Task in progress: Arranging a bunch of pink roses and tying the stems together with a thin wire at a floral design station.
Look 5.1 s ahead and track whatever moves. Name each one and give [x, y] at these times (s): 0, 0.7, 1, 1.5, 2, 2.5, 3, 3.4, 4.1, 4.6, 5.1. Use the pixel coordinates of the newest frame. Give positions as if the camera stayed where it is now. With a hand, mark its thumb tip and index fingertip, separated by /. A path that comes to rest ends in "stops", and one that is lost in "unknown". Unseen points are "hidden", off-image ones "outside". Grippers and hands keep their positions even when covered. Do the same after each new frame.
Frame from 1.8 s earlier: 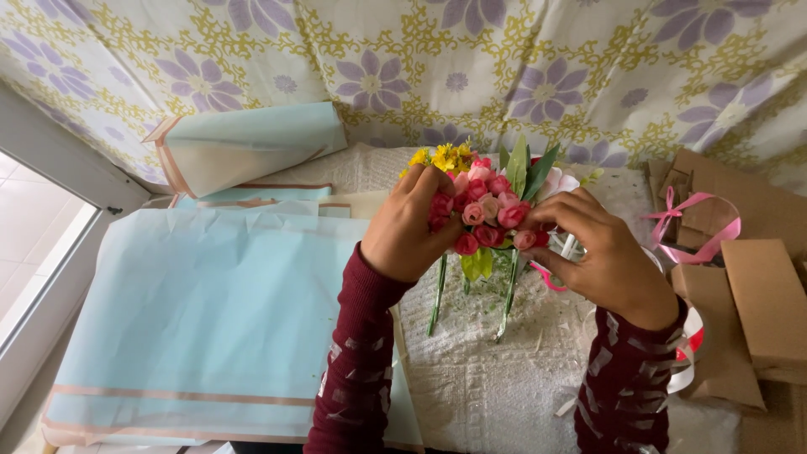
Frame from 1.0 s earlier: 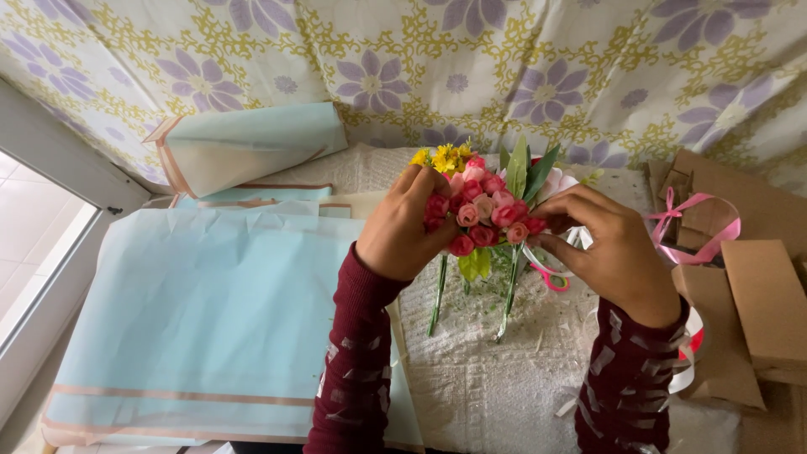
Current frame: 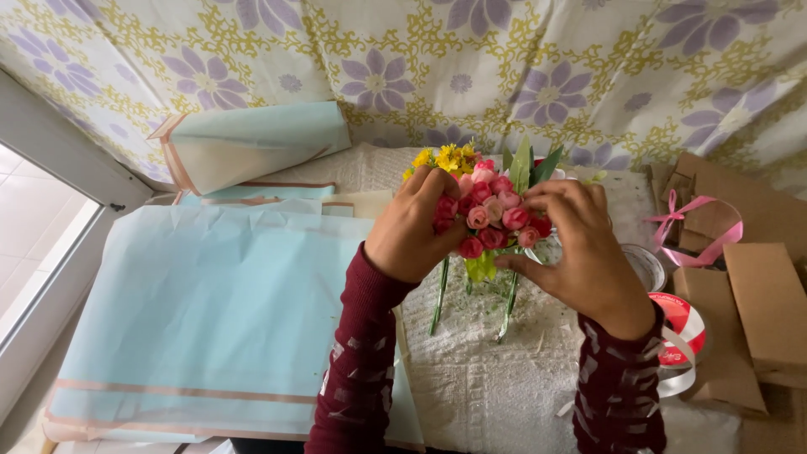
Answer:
bunch of pink roses: [490, 213] [487, 212] [486, 211] [488, 215] [490, 219] [500, 229] [501, 233] [502, 224] [504, 221] [494, 217] [501, 224]
left hand: [461, 226]/[449, 203] [458, 225]/[445, 203] [458, 224]/[447, 202] [462, 225]/[449, 205] [457, 224]/[452, 204] [458, 290]/[464, 170] [508, 272]/[516, 186] [495, 257]/[496, 182] [492, 265]/[503, 183] [480, 254]/[497, 194] [503, 268]/[508, 198]
right hand: [499, 267]/[520, 207] [499, 249]/[496, 205] [523, 234]/[512, 231] [492, 251]/[504, 222] [557, 244]/[565, 178] [523, 289]/[523, 188] [515, 273]/[511, 193] [519, 283]/[555, 164] [517, 271]/[538, 178] [528, 250]/[530, 200] [516, 253]/[507, 228]

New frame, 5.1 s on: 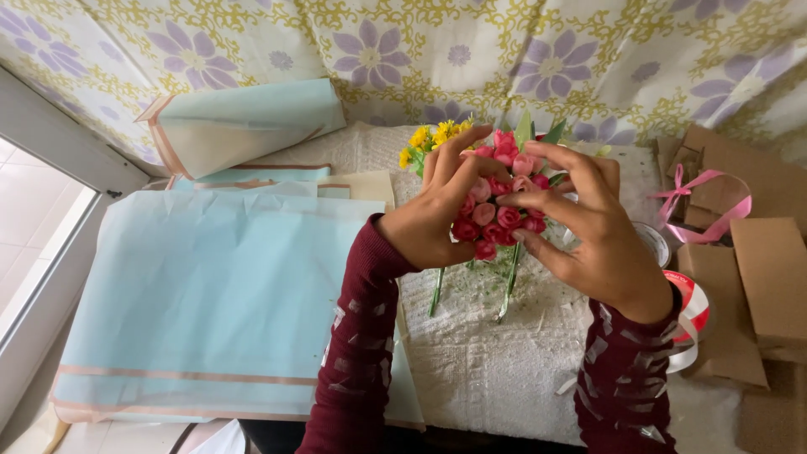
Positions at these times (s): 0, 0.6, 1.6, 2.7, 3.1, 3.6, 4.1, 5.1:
bunch of pink roses: [499, 202] [501, 204] [499, 208] [501, 207] [507, 210] [508, 214] stops
left hand: [501, 248]/[506, 175] [507, 260]/[514, 181] [504, 235]/[501, 182] [509, 254]/[506, 172] [497, 248]/[509, 173] [498, 236]/[511, 184] [504, 234]/[507, 185] [521, 242]/[513, 189]

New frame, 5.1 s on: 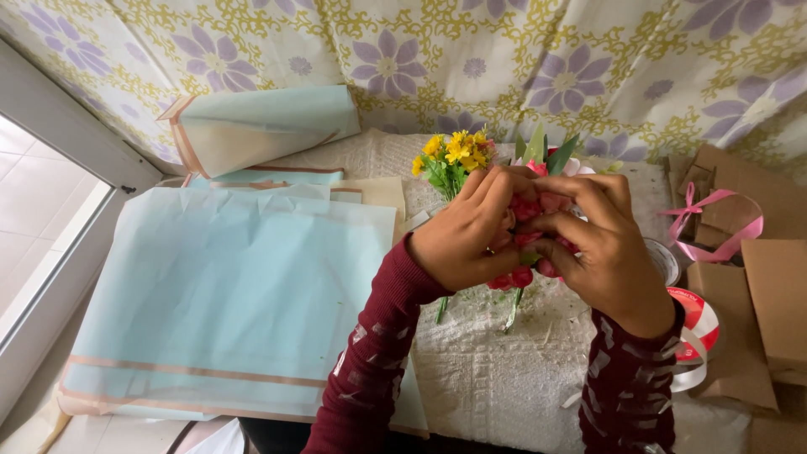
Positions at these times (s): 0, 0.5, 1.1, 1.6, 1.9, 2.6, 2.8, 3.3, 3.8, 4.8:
bunch of pink roses: [525, 227] [518, 219] [505, 212] [510, 212] [510, 210] [525, 218] [530, 217] [526, 221] [528, 215] [529, 223]
left hand: [533, 250]/[528, 198] [502, 232]/[517, 183] [490, 217]/[492, 182] [509, 234]/[527, 182] [512, 230]/[526, 170] [535, 250]/[517, 144] [469, 263]/[464, 138] [507, 284]/[505, 154] [476, 216]/[488, 191] [479, 223]/[480, 218]
right hand: [527, 238]/[529, 224] [543, 248]/[543, 206] [526, 242]/[528, 210] [528, 238]/[529, 212] [542, 237]/[547, 193] [519, 270]/[531, 172] [529, 271]/[536, 174] [521, 278]/[532, 177] [530, 275]/[543, 172] [526, 282]/[539, 180]

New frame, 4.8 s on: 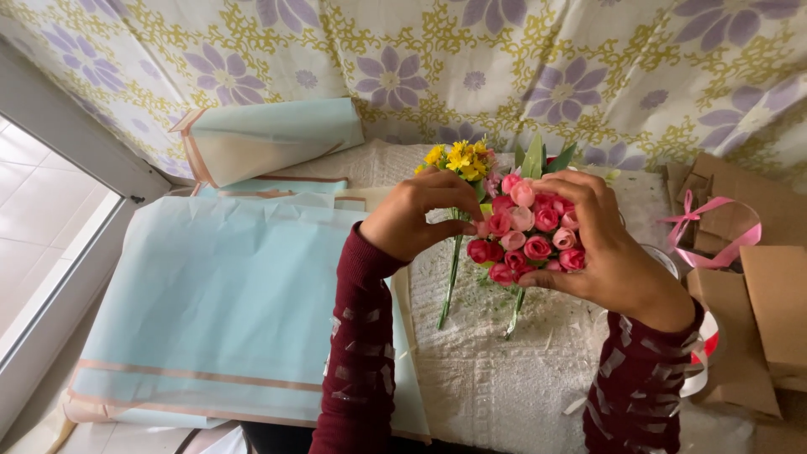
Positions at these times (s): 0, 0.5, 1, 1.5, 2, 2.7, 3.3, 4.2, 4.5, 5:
bunch of pink roses: [527, 230] [526, 232] [528, 231] [528, 228] [519, 218] [499, 141] [574, 94] [488, 129] [552, 120] [509, 125]
left hand: [479, 229]/[480, 225] [468, 217]/[475, 210] [473, 208]/[471, 209] [479, 226]/[493, 200] [490, 261]/[493, 169] [504, 178]/[478, 134] [542, 227]/[544, 180] [491, 196]/[470, 127] [537, 227]/[540, 176] [511, 191]/[512, 189]
right hand: [525, 287]/[537, 188] [528, 287]/[537, 190] [530, 287]/[539, 192] [523, 285]/[533, 188] [525, 248]/[531, 183] [524, 225]/[530, 193] [591, 185]/[563, 188] [537, 208]/[515, 225] [574, 206]/[541, 224] [536, 211]/[544, 204]

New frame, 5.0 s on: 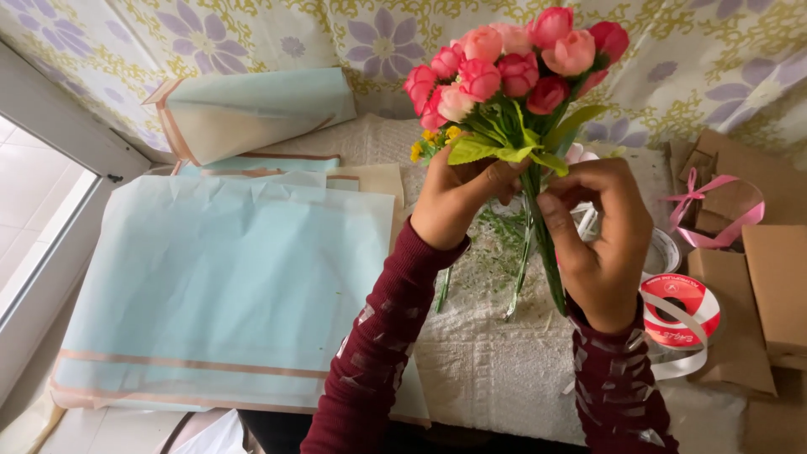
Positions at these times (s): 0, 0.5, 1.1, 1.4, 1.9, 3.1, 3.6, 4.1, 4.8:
bunch of pink roses: [520, 91] [520, 89] [553, 112] [537, 105] [561, 107] [538, 98] [544, 102] [544, 103] [556, 98]
left hand: [518, 165]/[519, 162] [531, 177]/[531, 175] [545, 177]/[541, 172] [537, 172]/[536, 168] [532, 181]/[534, 160] [535, 194]/[524, 157] [540, 196]/[526, 161] [544, 196]/[530, 158] [548, 197]/[539, 160]
right hand: [547, 187]/[555, 178] [553, 184]/[543, 158] [561, 187]/[555, 181] [545, 192]/[552, 174] [560, 185]/[570, 181] [545, 189]/[563, 172] [553, 185]/[562, 178] [566, 182]/[565, 180] [560, 193]/[568, 182]

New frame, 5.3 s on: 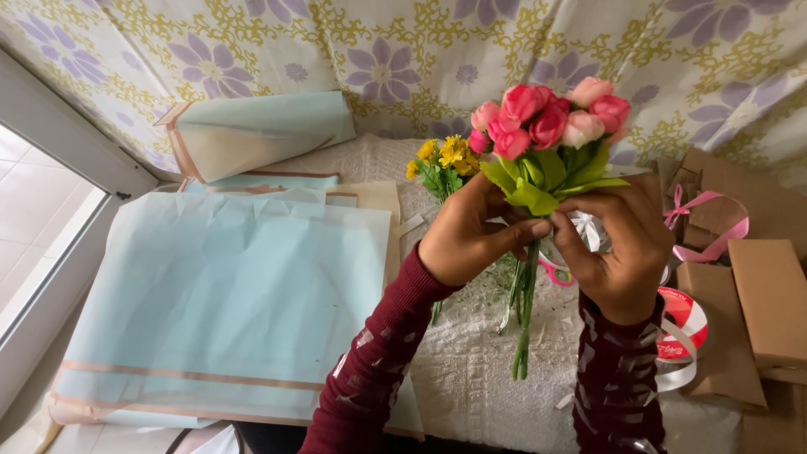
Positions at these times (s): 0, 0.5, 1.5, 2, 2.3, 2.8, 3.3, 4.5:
bunch of pink roses: [547, 132] [548, 128] [600, 132] [578, 115] [573, 123] [592, 146] [596, 148] [601, 128]
left hand: [545, 229]/[530, 195] [534, 228]/[530, 179] [570, 216]/[560, 201] [547, 194]/[516, 181] [550, 198]/[517, 187] [560, 211]/[544, 191] [567, 210]/[538, 204] [552, 207]/[538, 190]
right hand: [560, 206]/[567, 208] [549, 202]/[561, 206] [604, 167]/[598, 203] [558, 185]/[569, 186] [574, 182]/[597, 178] [592, 189]/[634, 184] [603, 187]/[649, 191] [574, 187]/[582, 181]

